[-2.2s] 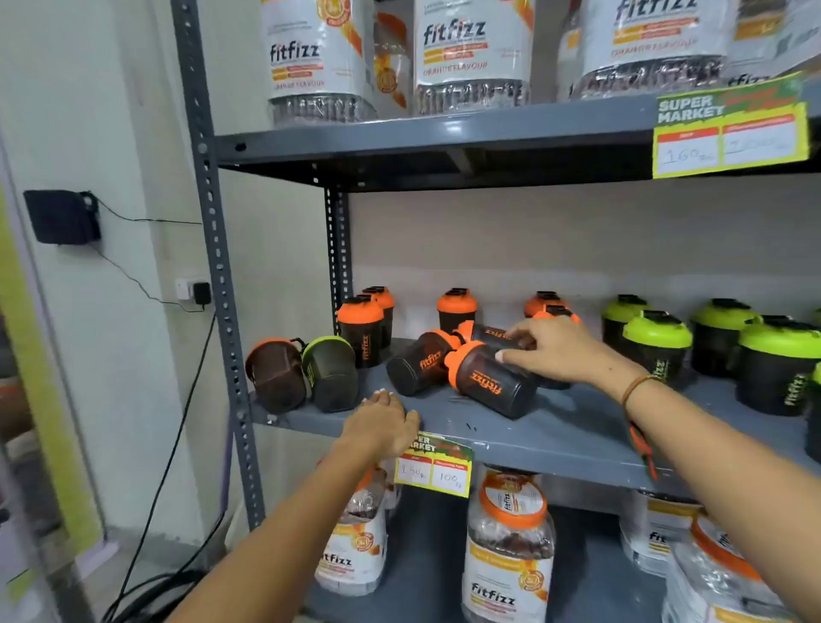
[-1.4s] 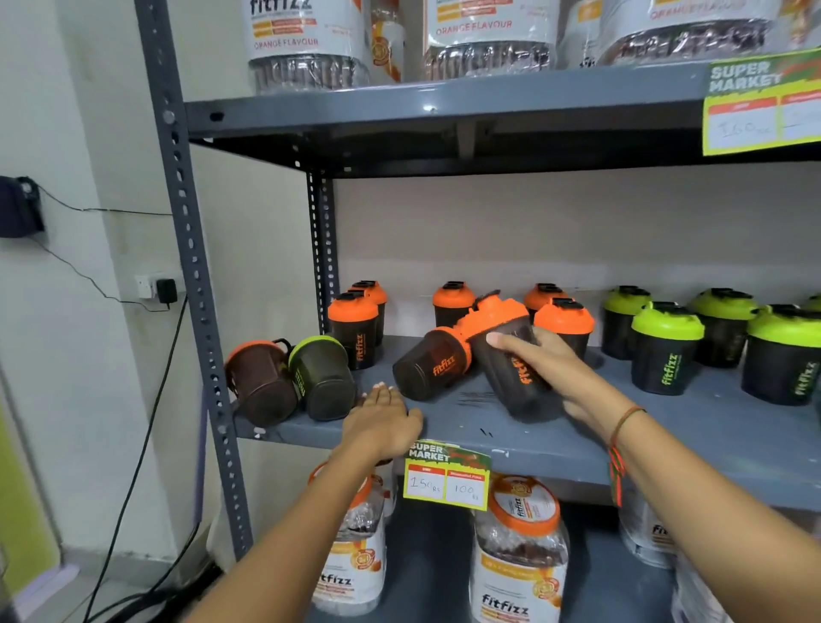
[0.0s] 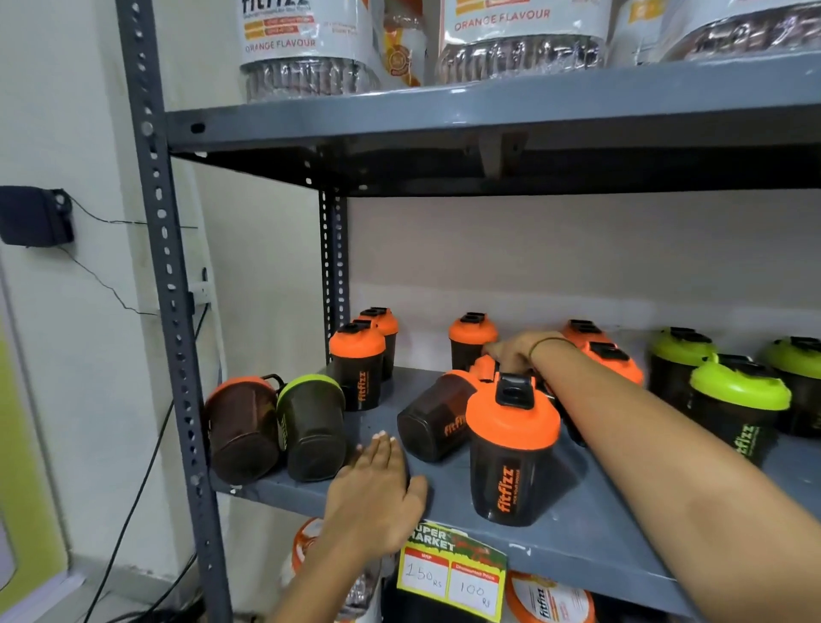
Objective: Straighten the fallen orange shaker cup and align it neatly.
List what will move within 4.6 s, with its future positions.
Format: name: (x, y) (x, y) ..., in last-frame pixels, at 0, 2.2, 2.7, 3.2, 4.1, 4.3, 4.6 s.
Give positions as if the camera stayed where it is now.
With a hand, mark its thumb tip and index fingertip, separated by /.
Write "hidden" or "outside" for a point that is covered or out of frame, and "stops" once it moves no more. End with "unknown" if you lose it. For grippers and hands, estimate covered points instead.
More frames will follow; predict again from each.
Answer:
black shaker cup with orange lid: (439, 416) (439, 416) (439, 416) (432, 434) (404, 410) (392, 401) (420, 424)
left hand: (419, 470)/(395, 429) (420, 467)/(396, 430) (421, 468)/(396, 431) (420, 469)/(393, 432) (416, 473)/(391, 435) (412, 480)/(392, 442) (410, 489)/(391, 451)
right hand: (498, 365)/(493, 349) (496, 364)/(532, 345) (448, 274)/(460, 258) (458, 398)/(458, 380) (453, 418)/(428, 378) (432, 395)/(406, 363) (409, 401)/(394, 372)

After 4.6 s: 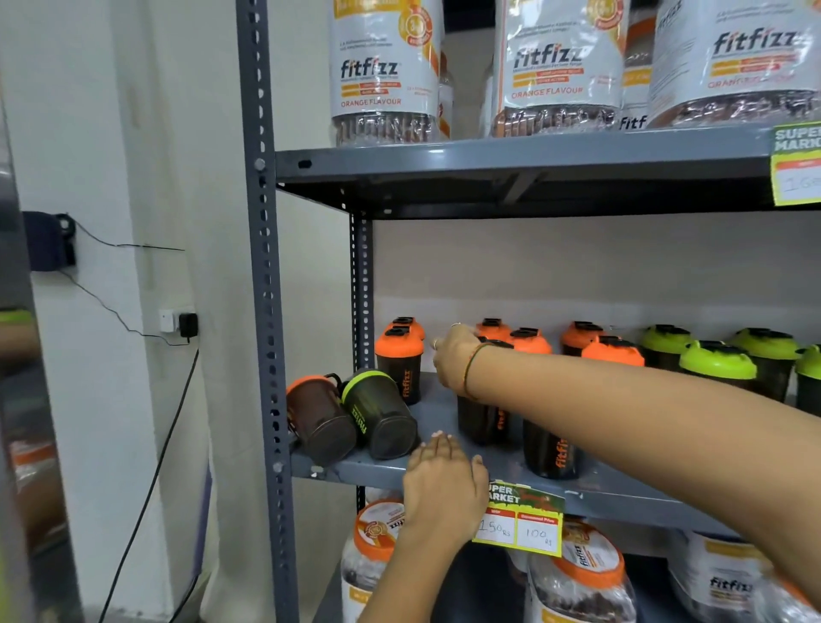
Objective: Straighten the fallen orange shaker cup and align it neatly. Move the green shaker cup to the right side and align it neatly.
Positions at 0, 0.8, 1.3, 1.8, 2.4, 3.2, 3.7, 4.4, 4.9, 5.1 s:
black shaker cup with green lid: (380, 414) (380, 414) (380, 413) (395, 397) (418, 357) (782, 424) (762, 430) stops
black shaker cup with orange lid: (321, 419) (321, 419) (321, 419) (321, 419) (321, 419) (321, 419) (321, 419) (321, 419) (341, 388) (339, 385)
left hand: (475, 458)/(448, 433) (477, 475)/(461, 457) (327, 493)/(318, 465) (348, 456)/(336, 434) (375, 448)/(370, 428) (372, 460)/(368, 440) (376, 463)/(367, 444) (374, 450)/(360, 426) stops
right hand: (467, 386)/(446, 365) (448, 360)/(433, 331) (363, 393)/(400, 376) (371, 389)/(405, 379) (405, 375)/(421, 341) (806, 455)/(805, 423) (815, 455)/(767, 398) (375, 354)/(370, 325) (327, 412)/(352, 382) (326, 406)/(352, 378)

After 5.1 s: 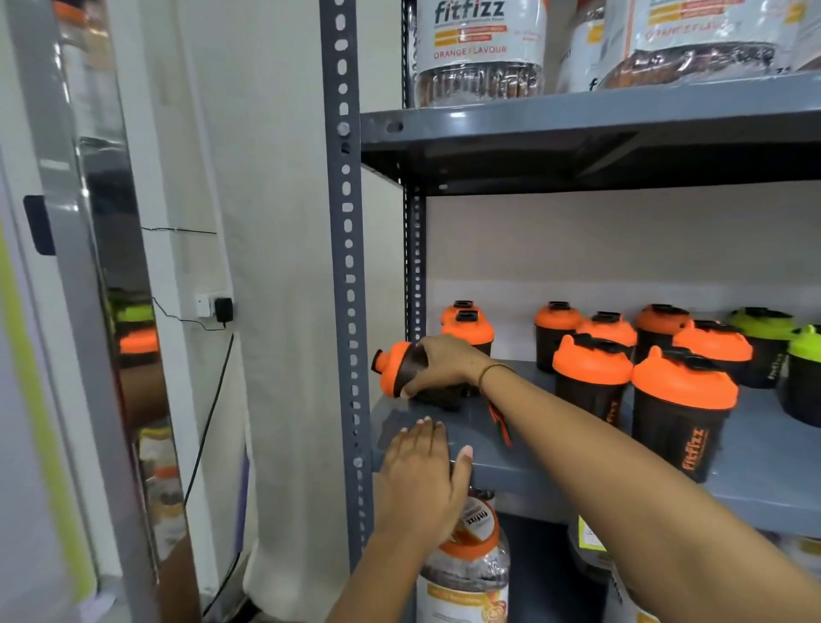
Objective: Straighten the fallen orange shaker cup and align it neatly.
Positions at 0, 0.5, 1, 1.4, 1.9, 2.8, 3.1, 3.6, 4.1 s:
black shaker cup with orange lid: (680, 415) (680, 415) (680, 415) (680, 415) (682, 417) (692, 417) (755, 421) (776, 426) (802, 426)
black shaker cup with orange lid: (416, 375) (475, 363) (483, 394) stops
left hand: (465, 448)/(438, 418) (474, 454)/(441, 419) (489, 470)/(441, 418) (505, 443)/(446, 390) (508, 436)/(461, 399) (502, 438)/(464, 400) (501, 439)/(464, 402) (503, 440)/(469, 403) (661, 485)/(600, 397)
right hand: (401, 397)/(421, 366) (451, 368)/(476, 334) (455, 405)/(499, 363) (610, 404)/(634, 371) (659, 445)/(722, 378) (656, 451)/(705, 408) (714, 457)/(773, 427) (735, 456)/(798, 417) (770, 409)/outside

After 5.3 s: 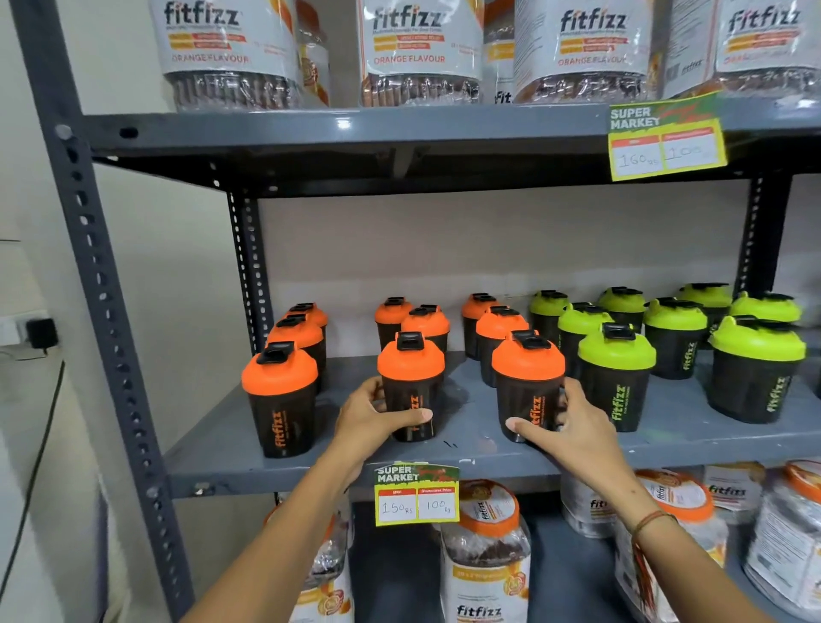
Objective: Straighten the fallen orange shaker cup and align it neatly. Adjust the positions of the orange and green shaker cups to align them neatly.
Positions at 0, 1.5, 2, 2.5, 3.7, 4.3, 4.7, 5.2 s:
black shaker cup with orange lid: (412, 387) (424, 401) (424, 401) (424, 401) (423, 389) stops
right hand: (508, 423)/(544, 390) (497, 336)/(493, 292) (509, 347)/(489, 306) (499, 346)/(488, 304) (544, 416)/(582, 345) (515, 433)/(530, 389) (573, 427)/(581, 394) (761, 401)/outside

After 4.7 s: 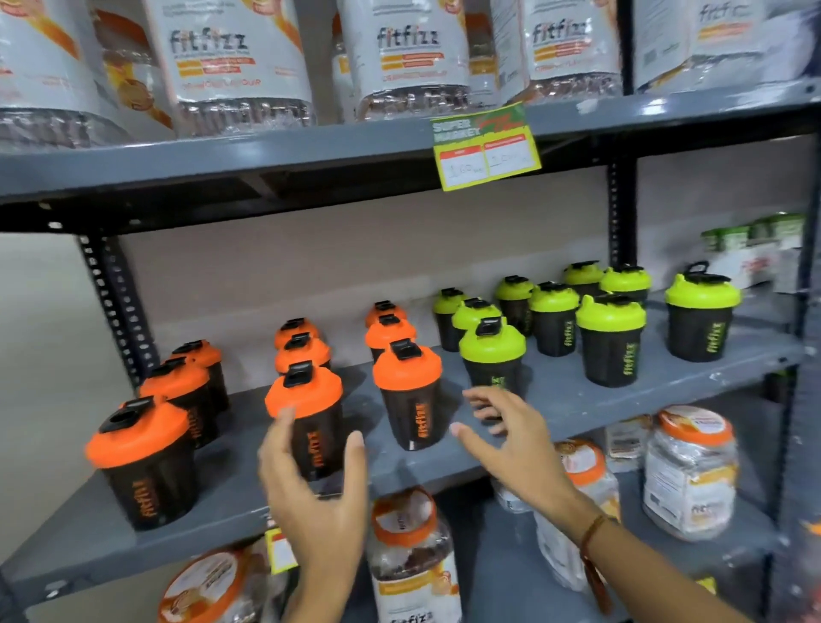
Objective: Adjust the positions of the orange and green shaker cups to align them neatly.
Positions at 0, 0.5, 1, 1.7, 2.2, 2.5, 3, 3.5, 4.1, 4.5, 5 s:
black shaker cup with green lid: (494, 364) (494, 364) (512, 365) (515, 366) (509, 375) (509, 375) (509, 375) (512, 369) (527, 364) stops
left hand: (353, 439)/(289, 404) (531, 405)/(455, 369) (555, 384)/(502, 373) (555, 363)/(489, 352) (469, 342)/(442, 338) (469, 346)/(456, 346) (477, 346)/(466, 345) (542, 403)/(511, 367) (556, 397)/(513, 364) (526, 410)/(491, 382) (336, 468)/(262, 434)
right hand: (452, 430)/(459, 394) (617, 369)/(668, 313) (622, 375)/(625, 331) (641, 344)/(625, 306) (578, 288)/(572, 273) (562, 319)/(552, 294) (566, 304)/(568, 277) (628, 367)/(605, 323) (625, 375)/(604, 336) (658, 320)/(661, 290) (407, 439)/(424, 380)

